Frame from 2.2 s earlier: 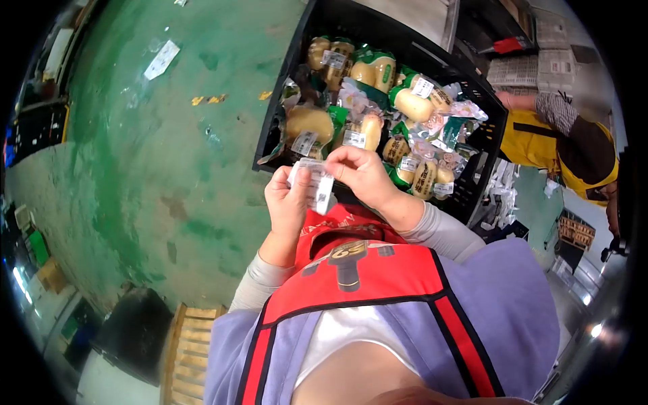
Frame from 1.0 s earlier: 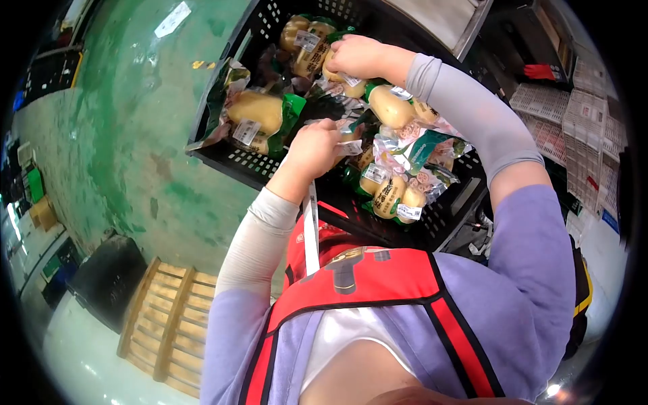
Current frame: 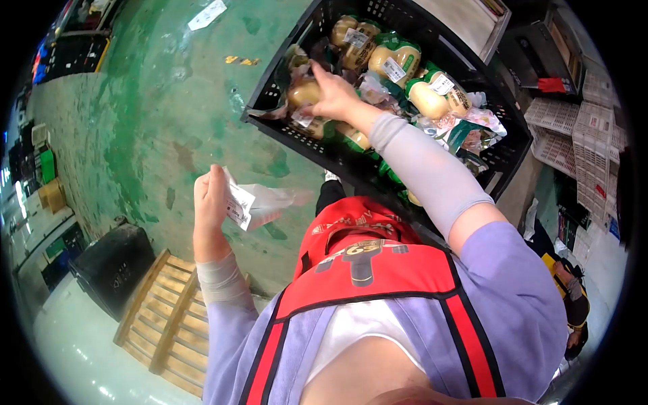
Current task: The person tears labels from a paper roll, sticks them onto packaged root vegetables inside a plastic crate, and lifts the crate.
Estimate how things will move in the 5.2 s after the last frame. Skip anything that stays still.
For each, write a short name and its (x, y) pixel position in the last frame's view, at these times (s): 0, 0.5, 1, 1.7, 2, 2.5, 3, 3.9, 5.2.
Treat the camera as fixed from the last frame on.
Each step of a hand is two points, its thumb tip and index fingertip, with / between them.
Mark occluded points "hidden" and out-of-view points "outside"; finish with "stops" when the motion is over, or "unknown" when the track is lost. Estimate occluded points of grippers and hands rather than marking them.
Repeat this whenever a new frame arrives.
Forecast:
white label strip: (248, 206) (292, 157) (261, 164) (239, 184) (257, 179) (336, 148) (352, 158) (353, 234) (343, 167)
bag of potatoes: (307, 98) (362, 114) (293, 113) (271, 130) (290, 128) (380, 124) (381, 139) hidden (380, 142)
bag of potatoes: (351, 135) (359, 130) (367, 124) (349, 115) (344, 117) hidden hidden hidden hidden
bag of potatoes: (437, 183) (437, 183) (437, 183) (437, 183) (437, 183) (431, 186) (436, 188) (355, 130) (324, 101)
left hand: (216, 167)/(231, 186) (311, 116)/(299, 104) (275, 115)/(277, 98) (242, 138)/(244, 104) (268, 134)/(270, 101) (378, 123)/(364, 107) (386, 142)/(366, 122) (366, 217)/(358, 217) (375, 156)/(358, 129)
right hand: (305, 113)/(315, 61) (382, 105)/(387, 87) (389, 113)/(395, 116) (359, 118)/(358, 114) (351, 120)/(357, 119) (418, 163)/(424, 147) (451, 188)/(460, 181) (402, 122)/(401, 122) (404, 156)/(410, 159)

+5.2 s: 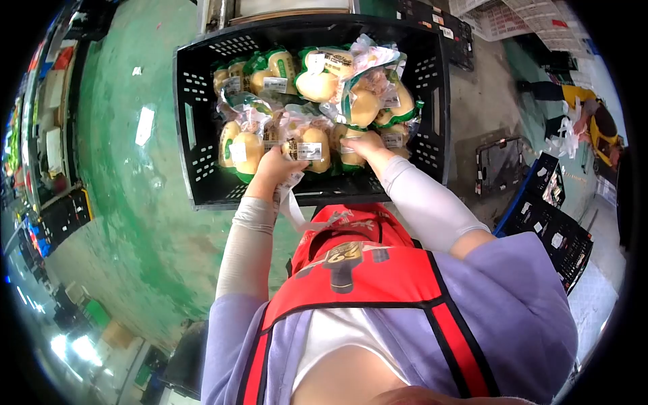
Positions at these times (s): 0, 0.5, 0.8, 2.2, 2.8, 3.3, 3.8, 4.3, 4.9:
white label strip: (289, 192) (284, 190) (285, 188) (297, 187) (289, 199) (284, 229) (298, 225) (277, 238) (253, 275)
bag of potatoes: (324, 74) (324, 74) (324, 74) (324, 74) (323, 77) (278, 73) (217, 81) (223, 81) (223, 81)
bag of potatoes: (351, 147) (355, 150) (355, 148) (364, 150) stops
left hand: (306, 165)/(283, 153) (303, 161)/(283, 148) (304, 158)/(293, 149) (310, 151)/(291, 137) (303, 155)/(289, 151) (287, 223)/(287, 207) (305, 228)/(308, 221) (278, 236)/(281, 230) (250, 280)/(253, 272)
right hand: (341, 142)/(354, 138) (346, 145)/(373, 125) (354, 145)/(382, 125) (355, 144)/(382, 125) (323, 70)/(336, 54) (280, 62)/(293, 58) (220, 75)/(236, 66) (239, 150)/(259, 140) (237, 143)/(262, 128)

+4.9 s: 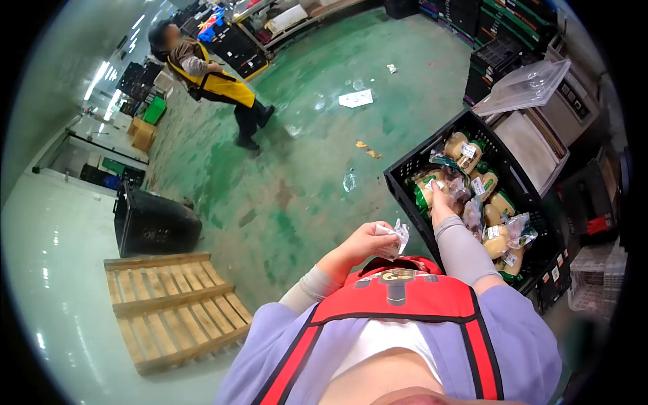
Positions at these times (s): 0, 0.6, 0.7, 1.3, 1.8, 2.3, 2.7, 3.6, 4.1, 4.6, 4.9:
white label strip: (397, 236) (383, 238) (383, 240) (412, 240) (438, 228) (434, 229) (423, 222) (442, 234) (459, 253) (459, 286) (440, 294)
bag of potatoes: (454, 240) (454, 240) (454, 240) (454, 240) (454, 240) (454, 240) (439, 216) (446, 213) stops
bag of potatoes: (496, 240) (496, 240) (496, 240) (496, 240) (497, 242) (503, 246) (511, 255) (511, 257) (494, 256) (471, 250) (474, 250)
left hand: (396, 235)/(395, 236) (389, 237)/(391, 236) (391, 236)/(394, 235) (414, 236)/(415, 236) (440, 214)/(443, 219) (436, 217)/(437, 223) (425, 210)/(427, 217) (446, 219)/(448, 227) (458, 235)/(460, 237) (464, 274)/(463, 275) (442, 287)/(440, 288)
right hand: (433, 184)/(447, 196) (438, 188)/(432, 188) (436, 185)/(433, 187) (445, 221)/(452, 215) (517, 244)/(519, 250) (521, 248)/(517, 246) (466, 215)/(460, 213) (512, 252)/(524, 255) (495, 252)/(495, 252) (472, 252)/(480, 258) (458, 290)/(455, 278)

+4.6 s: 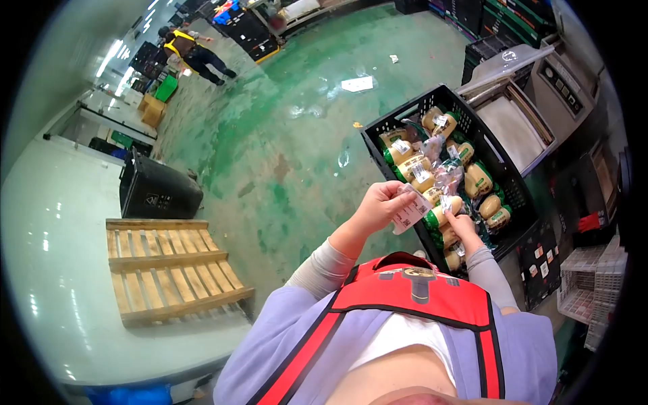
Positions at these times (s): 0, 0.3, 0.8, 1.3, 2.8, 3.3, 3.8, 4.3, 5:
white label strip: (409, 209) (390, 215) (392, 254) (464, 252) (480, 248) (484, 255) (501, 256) (487, 259) (422, 281)
left hand: (412, 195)/(413, 199) (391, 206)/(390, 209) (401, 242)/(401, 235) (466, 246)/(465, 244) (485, 243)/(485, 241) (491, 239)/(492, 236) (497, 244)/(498, 241) (480, 252)/(480, 244) (404, 251)/(418, 253)
right hand: (445, 213)/(454, 222) (407, 212)/(405, 201) (418, 236)/(419, 231) (513, 186)/(511, 180) (494, 231)/(492, 228) (500, 234)/(498, 232) (496, 210)/(494, 209) (482, 195)/(486, 191) (453, 220)/(456, 204)

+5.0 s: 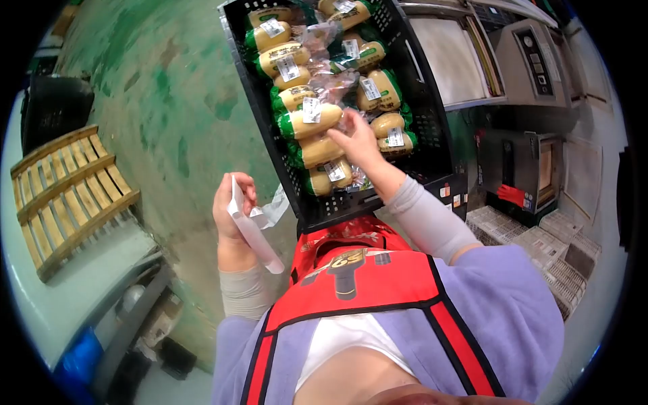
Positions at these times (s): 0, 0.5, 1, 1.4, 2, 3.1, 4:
white label strip: (248, 223) (259, 188) (276, 166) hidden (313, 33) (270, 50) (276, 56)
left hand: (226, 177)/(246, 181) (241, 129)/(267, 153) (262, 123)/(272, 107) unknown
right hand: (326, 135)/(336, 114) (316, 119)/(319, 117) (286, 138)/(283, 122) (391, 137)/(398, 126) (369, 60)/(373, 59) (363, 37)/(369, 50) (369, 82)/(390, 75)

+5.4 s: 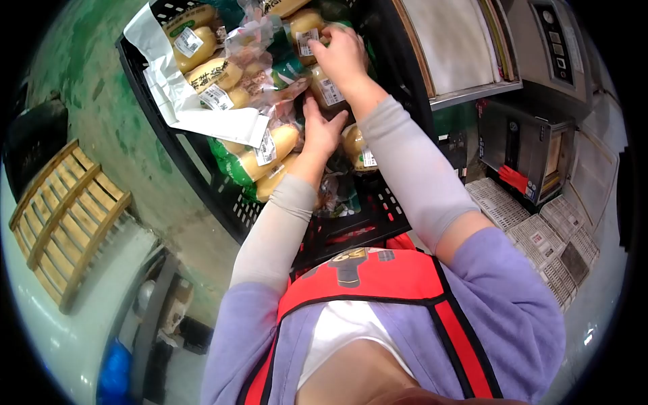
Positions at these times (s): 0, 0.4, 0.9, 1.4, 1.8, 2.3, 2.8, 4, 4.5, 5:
bag of potatoes: outside outside outside outside outside (286, 1) (293, 14) (383, 181) (368, 176) (382, 187)
bag of potatoes: (328, 89) (334, 90) (330, 89) (340, 81) stops
bag of potatoes: (359, 147) (359, 147) (359, 147) (366, 146) (366, 130) (364, 129) stops
left hand: (345, 112)/(308, 92) (347, 115)/(311, 91) (340, 113)/(310, 93) (361, 157)/(346, 128) (359, 148)/(350, 117) (358, 147)/(349, 109) (322, 162)/(288, 127) (353, 169)/(356, 158) (346, 165)/(341, 149) (162, 156)/(155, 145)
right hand: (316, 42)/(328, 32) (312, 50)/(317, 45) (305, 43)/(304, 36) (376, 135)/(389, 112) (371, 135)/(383, 106) outside outside (391, 204)/(396, 176) (374, 177)/(373, 159) (261, 142)/(253, 121)

